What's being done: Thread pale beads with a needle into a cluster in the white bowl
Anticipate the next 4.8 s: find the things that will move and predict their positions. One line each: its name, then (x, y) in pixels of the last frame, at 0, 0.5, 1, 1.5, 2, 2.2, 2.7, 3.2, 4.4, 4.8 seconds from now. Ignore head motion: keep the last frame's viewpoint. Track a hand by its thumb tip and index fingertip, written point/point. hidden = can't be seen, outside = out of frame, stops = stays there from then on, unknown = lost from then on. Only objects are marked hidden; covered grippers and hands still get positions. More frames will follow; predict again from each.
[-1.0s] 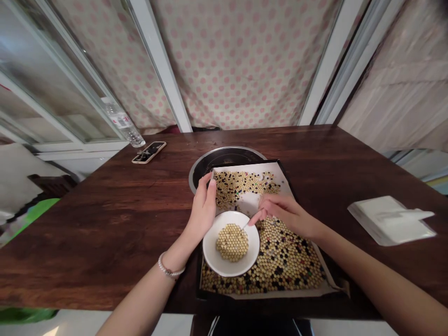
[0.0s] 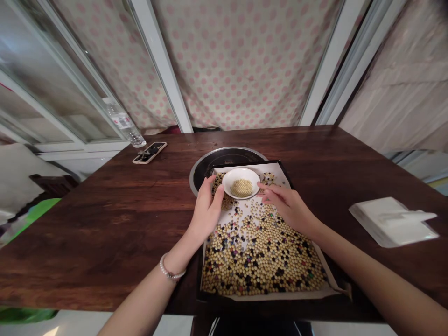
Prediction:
white bowl of pale beads: (241, 184) (229, 177) (234, 187) (232, 183) (228, 178) (234, 184) (226, 181) stops
left hand: (223, 187)/(219, 177) (227, 197)/(225, 179) (240, 205)/(241, 195) (235, 202)/(221, 175) (231, 195)/(230, 187) (242, 206)/(235, 181) (228, 193)/(223, 181) (221, 189)/(226, 184) (224, 207)/(237, 206) (228, 212)/(237, 217)
right hand: (267, 193)/(258, 188) (269, 191)/(259, 192) (271, 190)/(261, 191) (272, 189)/(263, 192) (272, 190)/(266, 198) (272, 189)/(265, 195) (272, 190)/(266, 197) (265, 197)/(266, 211) (274, 194)/(280, 204) (267, 203)/(271, 214)

